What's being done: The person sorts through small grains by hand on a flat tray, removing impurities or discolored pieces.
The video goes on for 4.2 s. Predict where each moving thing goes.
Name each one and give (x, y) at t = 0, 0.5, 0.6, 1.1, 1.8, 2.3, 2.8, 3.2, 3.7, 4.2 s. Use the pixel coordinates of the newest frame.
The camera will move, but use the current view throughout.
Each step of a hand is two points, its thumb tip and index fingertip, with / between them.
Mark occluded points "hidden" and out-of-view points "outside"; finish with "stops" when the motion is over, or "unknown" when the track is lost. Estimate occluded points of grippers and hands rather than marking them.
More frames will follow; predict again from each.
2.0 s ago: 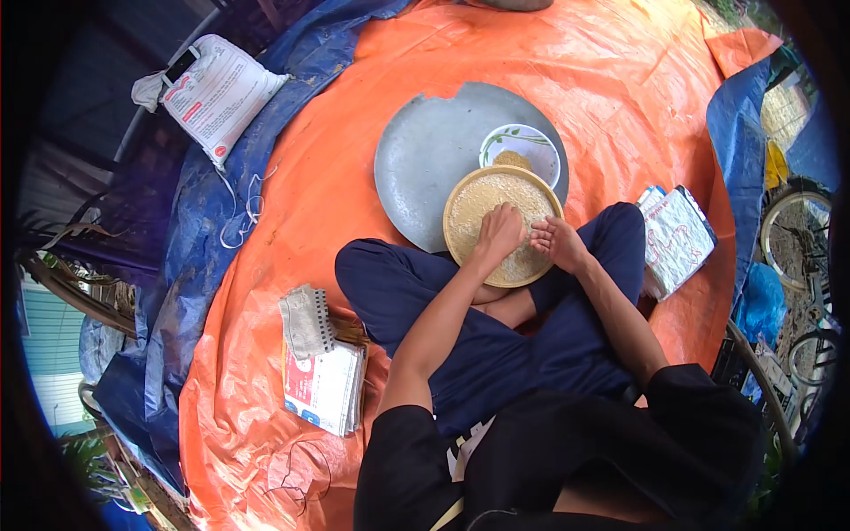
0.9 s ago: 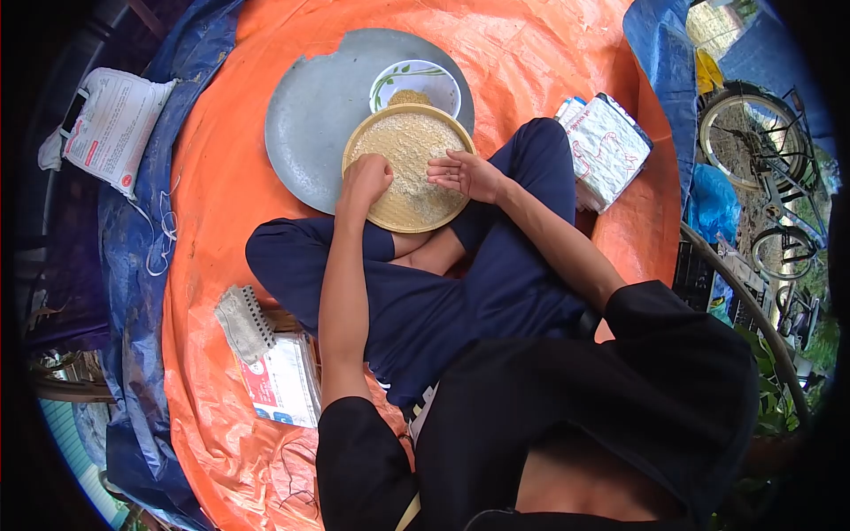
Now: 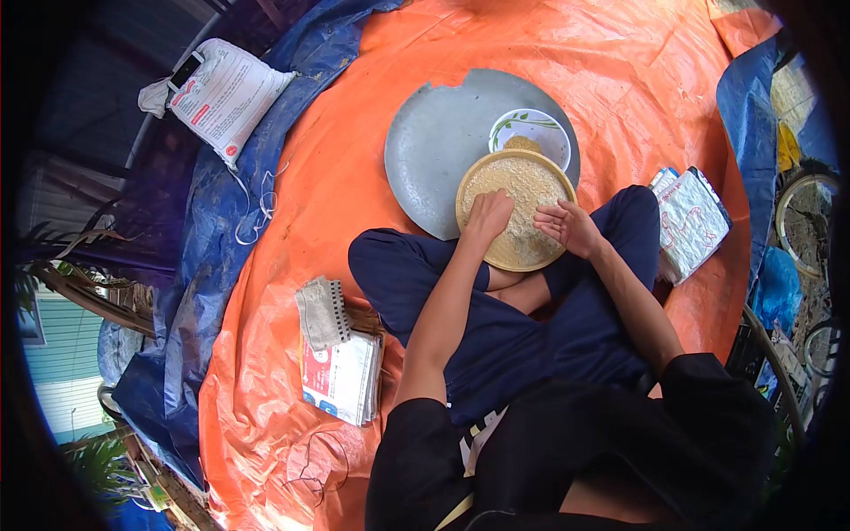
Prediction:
left hand: (501, 207)/(501, 208) (499, 211)/(500, 210) (498, 213)/(499, 211) (502, 205)/(499, 205) (501, 190)/(497, 186) (486, 206)/(482, 204) (488, 206)/(488, 206) (491, 206)/(490, 205) (551, 225)/(551, 216) (492, 187)/(483, 178)

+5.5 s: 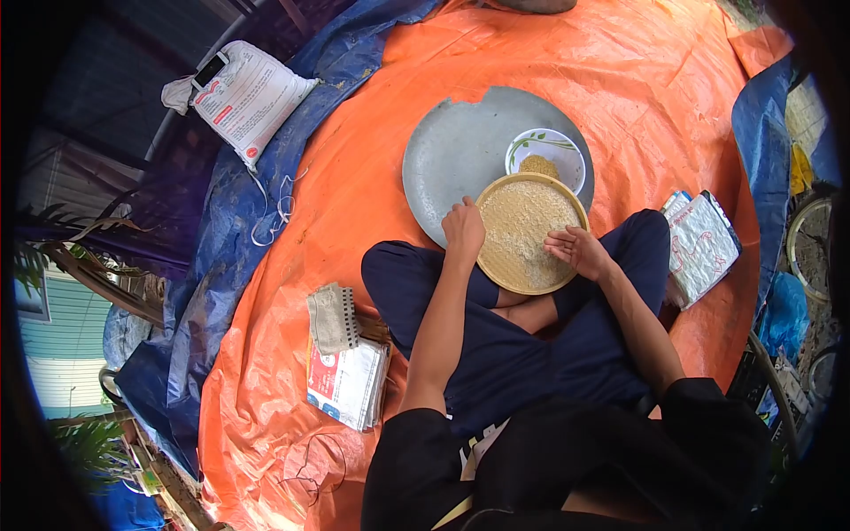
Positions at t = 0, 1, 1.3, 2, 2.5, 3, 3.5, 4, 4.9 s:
left hand: (472, 216)/(467, 208) (536, 255)/(532, 240) (532, 246)/(529, 245) (512, 198)/(524, 208) (507, 217)/(510, 212) (525, 196)/(523, 194) (522, 197)/(522, 199) (520, 209)/(516, 204) (555, 228)/(551, 222)

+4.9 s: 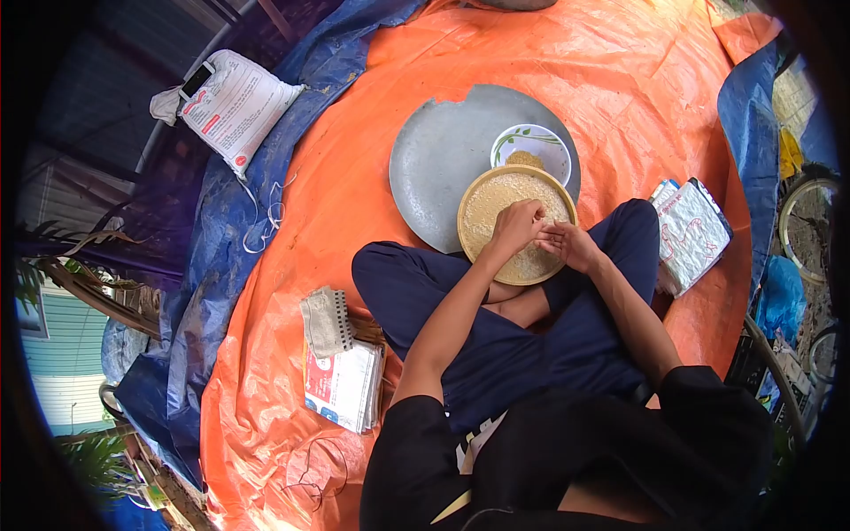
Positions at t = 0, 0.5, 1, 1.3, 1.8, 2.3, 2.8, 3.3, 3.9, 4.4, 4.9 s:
left hand: (542, 221)/(538, 216) (504, 195)/(500, 192) (510, 205)/(508, 201) (520, 209)/(517, 207) (517, 212)/(513, 211) (547, 226)/(544, 218) (532, 214)/(528, 198) (517, 207)/(522, 196) (508, 196)/(510, 189) (517, 200)/(516, 198) (516, 202)/(516, 200)

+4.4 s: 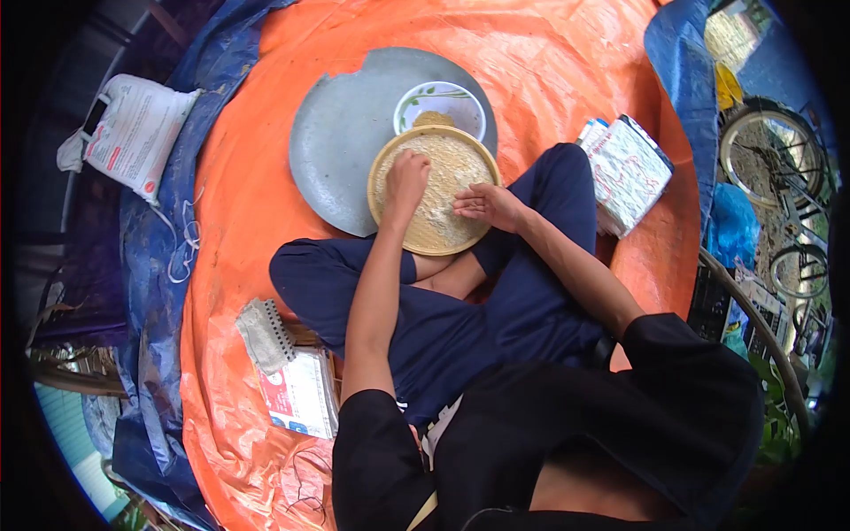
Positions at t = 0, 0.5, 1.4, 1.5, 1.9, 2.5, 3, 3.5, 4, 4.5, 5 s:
left hand: (428, 166)/(427, 164) (428, 167)/(427, 165) (421, 176)/(421, 170) (418, 176)/(422, 171) (417, 175)/(422, 171) (414, 177)/(417, 179) (420, 177)/(423, 180) (463, 186)/(463, 184) (470, 193)/(471, 190) (469, 199)/(471, 196) (473, 199)/(475, 195)

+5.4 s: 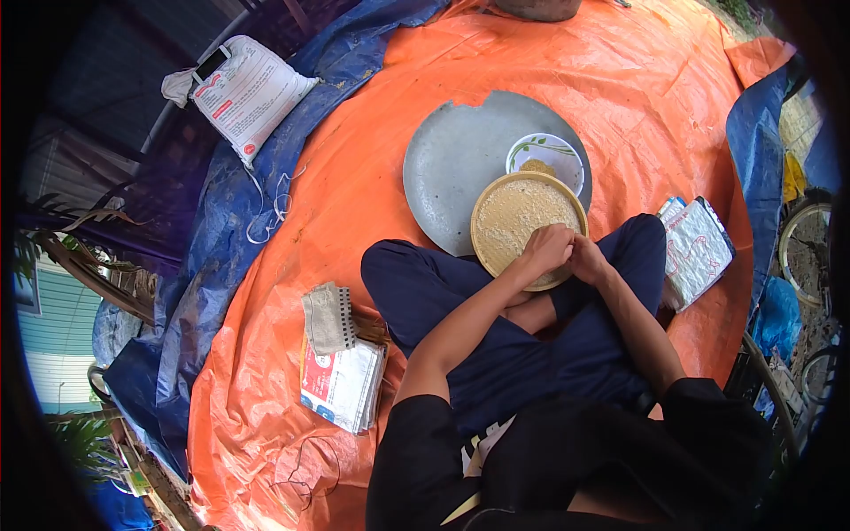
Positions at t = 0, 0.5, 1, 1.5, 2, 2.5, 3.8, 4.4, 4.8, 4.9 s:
left hand: (568, 244)/(566, 243) (549, 228)/(548, 213) (553, 234)/(556, 224) (555, 242)/(555, 239) (551, 240)/(549, 240) (550, 240)/(550, 238) (545, 236)/(548, 233) (540, 224)/(543, 225) stops
right hand: (568, 235)/(556, 236) (568, 233)/(550, 241) (571, 232)/(555, 238) (577, 229)/(564, 233) (579, 227)/(565, 232) stops

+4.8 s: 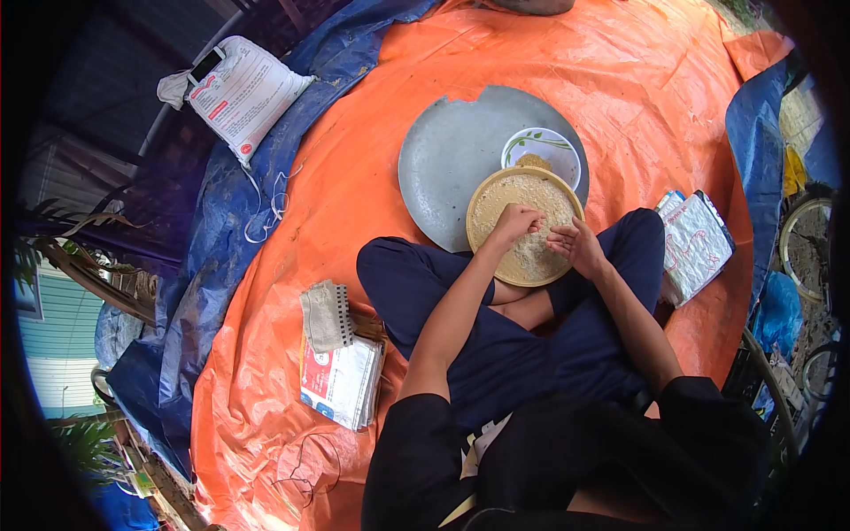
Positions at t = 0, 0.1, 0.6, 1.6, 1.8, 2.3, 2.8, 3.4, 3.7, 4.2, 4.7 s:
left hand: (540, 213)/(542, 219) (535, 214)/(539, 221) (499, 189)/(513, 196) (506, 213)/(509, 194) (503, 216)/(503, 193) (541, 235)/(544, 218) (506, 203)/(503, 198) (509, 218)/(505, 216) (507, 228)/(503, 225) stops

